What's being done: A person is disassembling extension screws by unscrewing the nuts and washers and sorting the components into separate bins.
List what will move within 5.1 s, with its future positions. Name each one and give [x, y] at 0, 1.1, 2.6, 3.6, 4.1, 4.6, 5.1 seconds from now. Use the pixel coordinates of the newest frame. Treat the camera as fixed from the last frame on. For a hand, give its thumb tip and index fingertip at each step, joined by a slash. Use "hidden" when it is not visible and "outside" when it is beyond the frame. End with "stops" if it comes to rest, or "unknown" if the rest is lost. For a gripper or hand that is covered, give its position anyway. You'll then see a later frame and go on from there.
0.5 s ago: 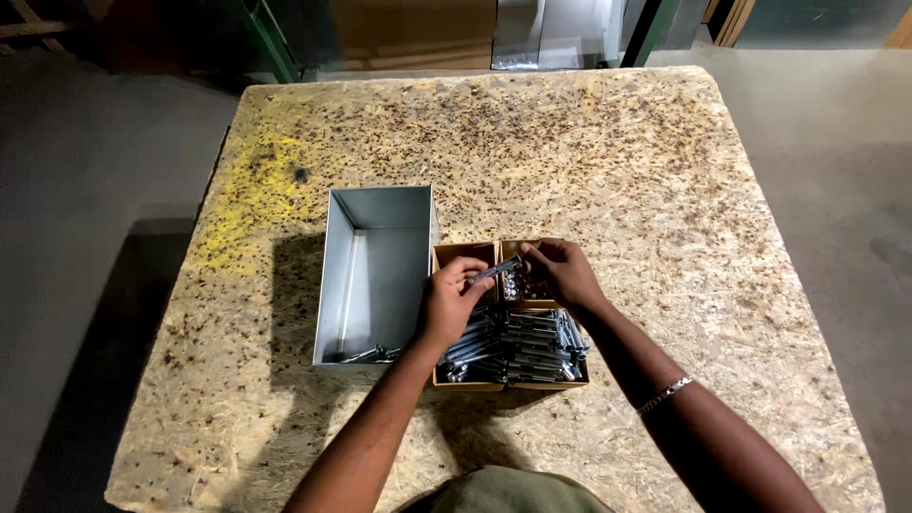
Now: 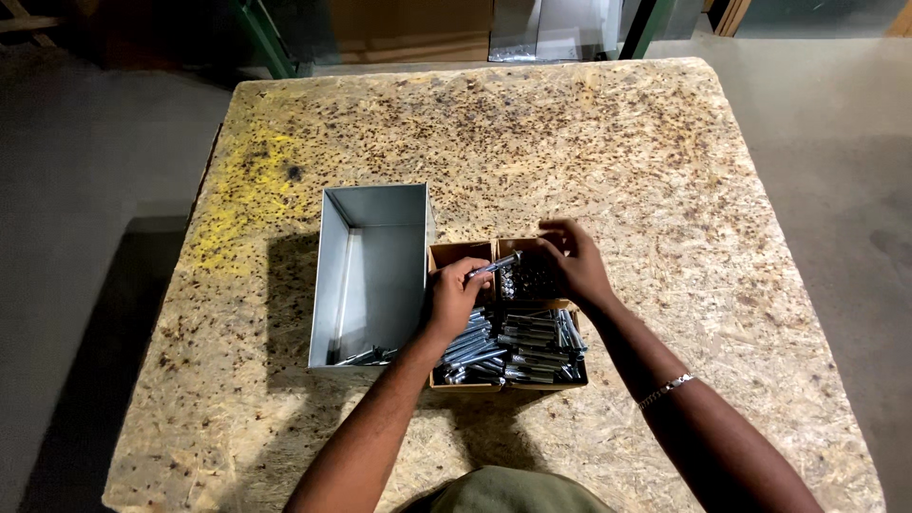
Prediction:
long steel screw: [493, 266] [483, 264] [568, 350] hidden hidden hidden hidden
long steel screw: [355, 358] [355, 358] [355, 358] [384, 343] [377, 330] [347, 302] [386, 317]
small steel nut: hidden hidden hidden hidden hidden [582, 306] [556, 298]
left hand: [491, 273]/[491, 265] [482, 271]/[483, 263] [444, 328]/[441, 321] [381, 358]/[378, 347] [382, 342]/[382, 338] [359, 290]/[359, 288] [378, 307]/[393, 299]
right hand: [539, 248]/[543, 224] [499, 240]/[500, 251] [558, 346]/[551, 331] [542, 305]/[534, 281] [523, 297]/[518, 289] [577, 306]/[579, 294] [568, 315]/[566, 308]

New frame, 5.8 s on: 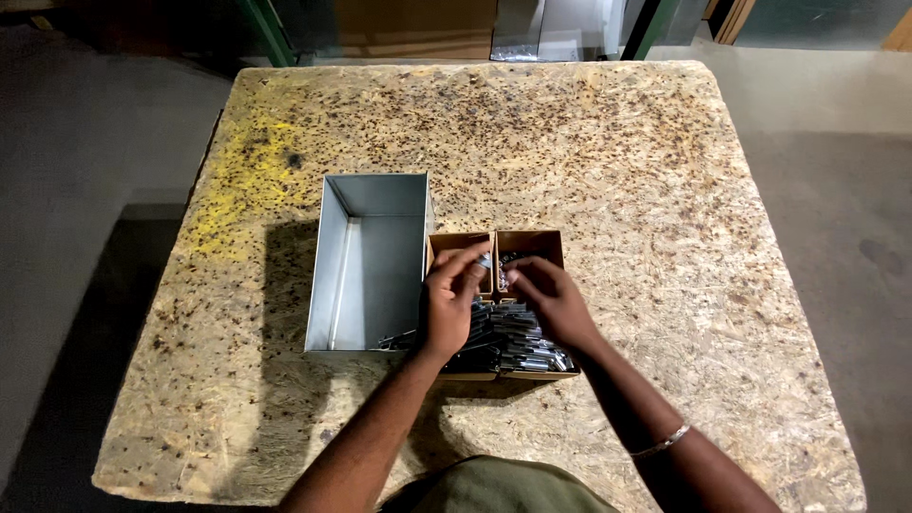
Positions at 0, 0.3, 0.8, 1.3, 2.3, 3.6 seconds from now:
long steel screw: [480, 265] [503, 276] [505, 252] [510, 245] [456, 264] [577, 349]
small steel nut: [512, 275] [520, 266] [521, 248] [524, 244] [470, 260] hidden
left hand: [476, 265]/[481, 246] [498, 283]/[511, 243] [504, 260]/[493, 265] [504, 251]/[493, 257] [441, 256]/[448, 264] [452, 376]/[455, 372]
right hand: [505, 280]/[502, 272] [519, 264]/[513, 270] [544, 255]/[541, 243] [531, 250]/[525, 236] [464, 256]/[462, 262] [595, 352]/[589, 345]

